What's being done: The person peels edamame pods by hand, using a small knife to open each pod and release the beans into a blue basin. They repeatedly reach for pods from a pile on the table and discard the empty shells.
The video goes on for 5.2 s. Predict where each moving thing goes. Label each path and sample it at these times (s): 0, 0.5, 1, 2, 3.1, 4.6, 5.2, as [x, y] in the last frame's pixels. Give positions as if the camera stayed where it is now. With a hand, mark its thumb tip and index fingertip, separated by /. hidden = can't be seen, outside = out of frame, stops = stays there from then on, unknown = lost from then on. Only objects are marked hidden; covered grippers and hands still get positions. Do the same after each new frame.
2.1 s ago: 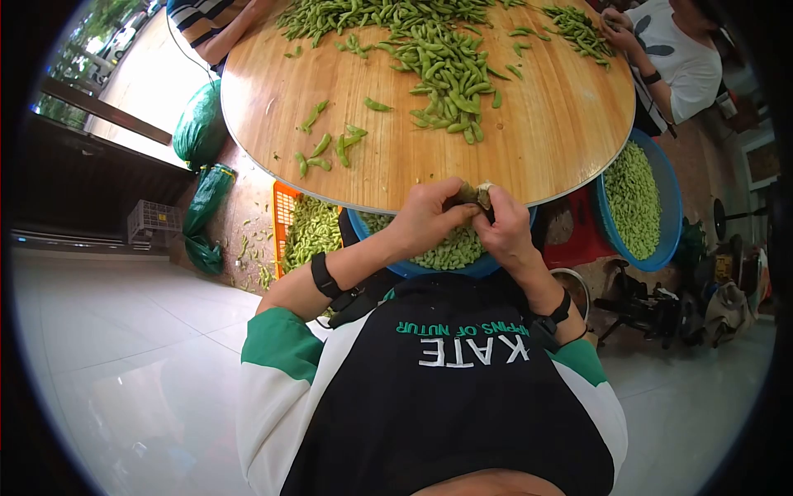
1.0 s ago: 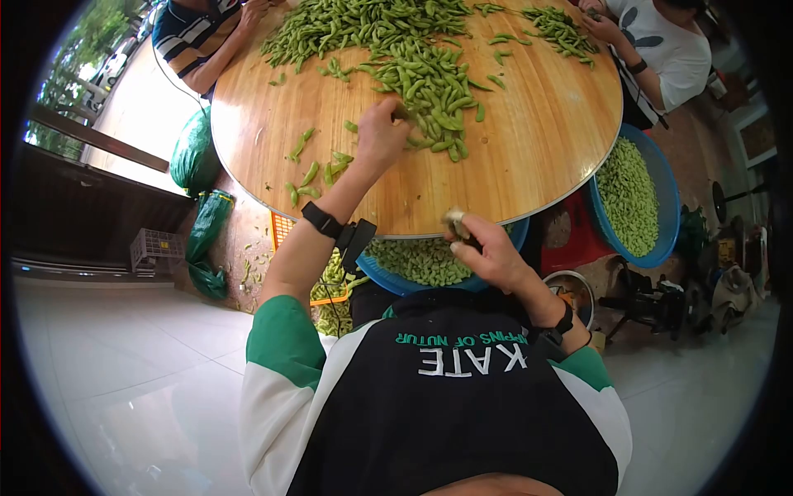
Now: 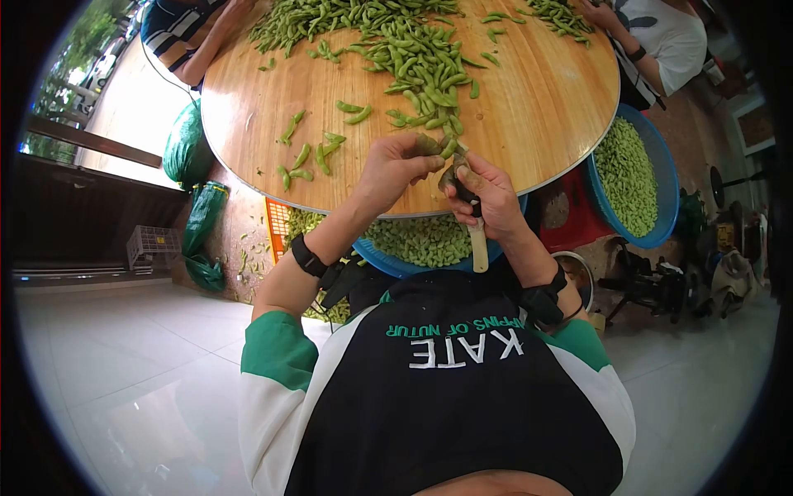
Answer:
small knife with cream handle: [475, 213] [470, 212] [474, 212] [483, 221] [495, 191] [490, 195] [470, 233]
green edamame pod: [449, 149] [448, 145] [451, 152] [457, 154] [470, 180] [437, 164] hidden
left hand: [439, 161]/[440, 157] [441, 158]/[443, 148] [438, 155]/[438, 150] [437, 176]/[442, 166] [464, 184]/[461, 180] [429, 175]/[434, 164] [389, 115]/[392, 108]
right hand: [464, 169]/[447, 162] [461, 168]/[444, 149] [461, 170]/[445, 156] [474, 163]/[458, 152] [475, 185]/[483, 162] [474, 193]/[477, 184] [454, 236]/[453, 226]

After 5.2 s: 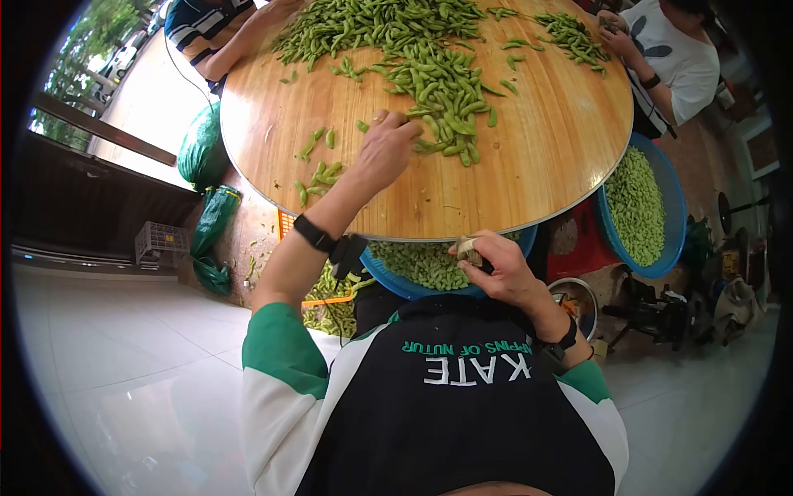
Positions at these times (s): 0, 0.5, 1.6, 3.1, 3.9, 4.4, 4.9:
small knife with cream handle: [481, 262] [491, 255] [479, 250] [485, 239] [481, 248] [494, 246] [507, 244]
green edamame pod: hidden [408, 135] [461, 202] [457, 169] [462, 196] [475, 211] hidden
left hand: [409, 140]/[412, 133] [408, 138]/[403, 133] [456, 199]/[459, 201] [448, 171]/[450, 171] [454, 193]/[455, 194] [471, 198]/[476, 200] [287, 163]/[287, 145]
right hand: [466, 264]/[465, 255] [482, 213]/[470, 194] [473, 218]/[462, 198] [474, 202]/[463, 197] [471, 210]/[460, 200] [477, 229]/[480, 199] [508, 204]/[503, 186]

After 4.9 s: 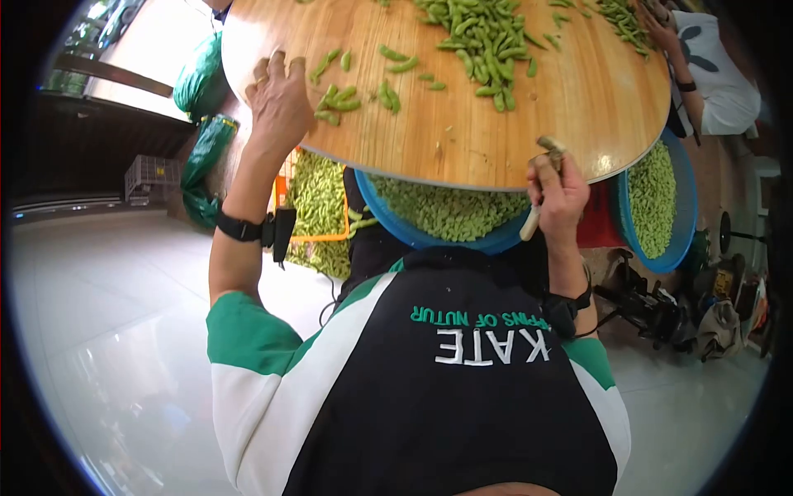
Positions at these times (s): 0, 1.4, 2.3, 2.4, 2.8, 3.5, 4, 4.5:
small knife with cream handle: [538, 205] [536, 200] [514, 201] [515, 205] [517, 210] [521, 230] [535, 186] [521, 202]
green edamame pod: hidden hidden [502, 122] [505, 126] [511, 133] [512, 147] [514, 167] [503, 197]
bunch of empty edamame shells: [335, 99] [297, 101] [307, 104] stops
left hand: [294, 81]/[296, 61] [343, 79]/[351, 67] [488, 122]/[486, 128] [488, 126]/[486, 130] [491, 129]/[489, 133] [501, 160]/[496, 147] [497, 175]/[491, 171] [486, 206]/[486, 201]
right hand: [546, 161]/[543, 140] [531, 162]/[528, 144] [514, 148]/[493, 129] [515, 155]/[492, 138] [520, 157]/[500, 141] [530, 166]/[516, 168] [516, 172]/[532, 147] [509, 195]/[517, 186]

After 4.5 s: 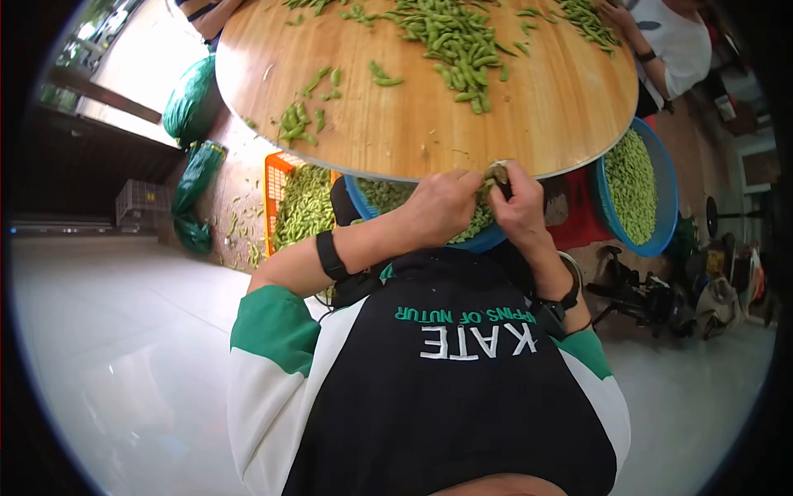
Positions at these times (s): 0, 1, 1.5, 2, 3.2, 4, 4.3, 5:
small knife with cream handle: [503, 188] [468, 218] [492, 200] [489, 193] [486, 214] [514, 206] [509, 205] [506, 201]
green edamame pod: [486, 185] [457, 208] [470, 199] [464, 190] hidden hidden hidden hidden
bunch of empty edamame shells: [300, 118] [300, 118] [300, 118] [300, 118] [271, 113] hidden hidden hidden
green edamame pod: hidden hidden hidden hidden hidden hidden [453, 106] [497, 136]
left hand: [471, 194]/[471, 190] [446, 214]/[447, 212] [455, 218]/[454, 197] [452, 202]/[451, 192] [292, 118]/[288, 111] [454, 107]/[454, 103] [442, 103]/[438, 99] [481, 144]/[483, 143]
right hand: [492, 184]/[497, 174] [458, 215]/[463, 209] [480, 203]/[477, 195] [473, 196]/[470, 188] [470, 190]/[464, 184] [513, 158]/[498, 155] [505, 157]/[490, 155] [504, 156]/[485, 139]

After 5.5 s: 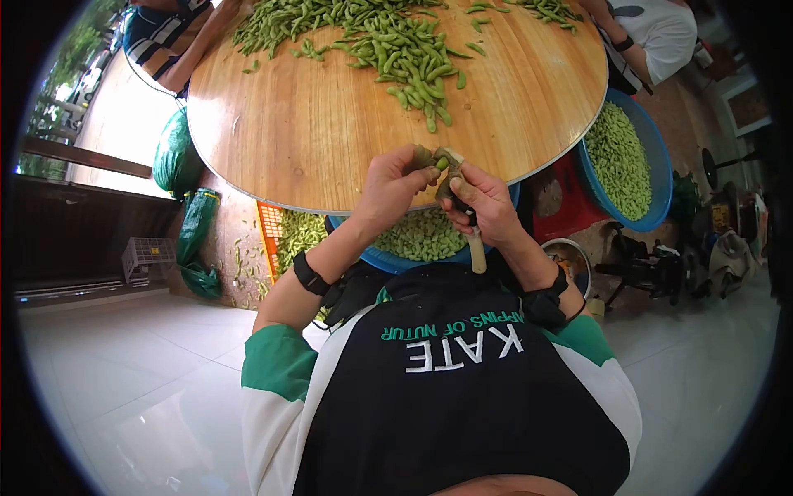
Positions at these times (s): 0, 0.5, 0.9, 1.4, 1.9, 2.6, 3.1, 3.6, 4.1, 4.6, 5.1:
small knife with cream handle: [472, 222] [459, 211] [471, 213] [466, 221] [486, 232] [472, 226] [474, 220] [485, 236] [481, 232] [478, 230] [478, 211]
green edamame pod: [441, 164] [438, 196] [441, 209] [352, 145] [329, 144] stops
green edamame pod: hidden hidden hidden hidden [398, 95] [442, 164] [445, 188] [452, 195] [448, 182] [446, 185] [452, 196]
left hand: [434, 172]/[436, 168] [434, 192]/[435, 195] [431, 209]/[431, 215] [360, 151]/[357, 145] [398, 104]/[386, 99] [434, 173]/[435, 168] [431, 181]/[437, 179] [446, 203]/[451, 186] [442, 191]/[443, 189] [437, 190]/[439, 185] [448, 197]/[449, 195]
right hand: [457, 181]/[437, 160] [446, 206]/[439, 181] [451, 220]/[447, 207] [452, 223]/[452, 211] [463, 200]/[448, 187] [460, 181]/[439, 166] [453, 201]/[439, 178] [467, 189]/[452, 186] [465, 198]/[446, 185] [461, 200]/[444, 189] [455, 206]/[457, 182]

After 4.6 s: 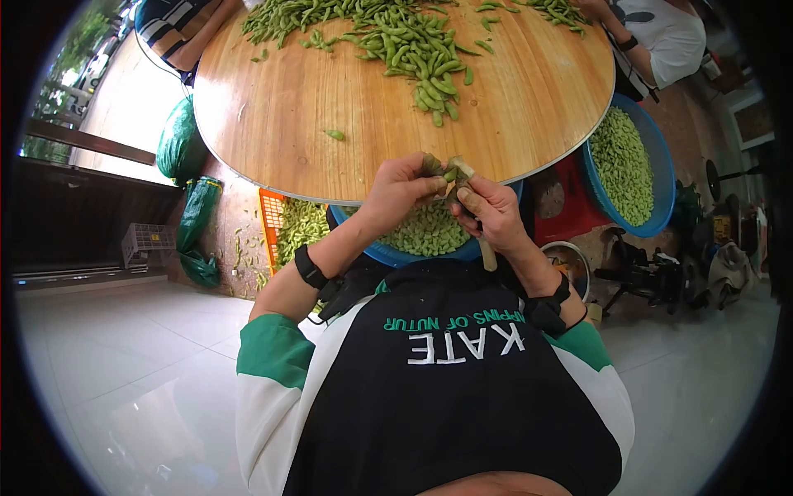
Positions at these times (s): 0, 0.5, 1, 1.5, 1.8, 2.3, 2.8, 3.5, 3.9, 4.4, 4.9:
small knife with cream handle: [480, 224] [480, 205] [490, 216] [494, 221] [493, 220] [487, 219] [488, 206] [484, 223] [482, 222] [480, 233] [475, 198]
green edamame pod: [450, 177] [455, 188] [353, 123] stops
green edamame pod: hidden hidden hidden hidden hidden hidden [431, 101] [459, 151] [457, 162] [450, 165] [449, 178]
left hand: [440, 182]/[443, 178] [451, 190]/[452, 188] [420, 130]/[434, 120] [435, 129]/[444, 118] [424, 86]/[423, 77] [417, 95]/[417, 85] [433, 105]/[430, 95] [447, 162]/[449, 160] [439, 160]/[448, 160] [444, 177]/[437, 168] [438, 185]/[435, 184]
right hand: [464, 193]/[448, 182] [457, 199]/[460, 176] [467, 198]/[462, 183] [481, 187]/[471, 176] [479, 186]/[469, 175] [472, 186]/[462, 175] [483, 161]/[466, 148] [477, 171]/[456, 151] [474, 175]/[455, 156] [470, 175]/[456, 169] [455, 188]/[463, 162]

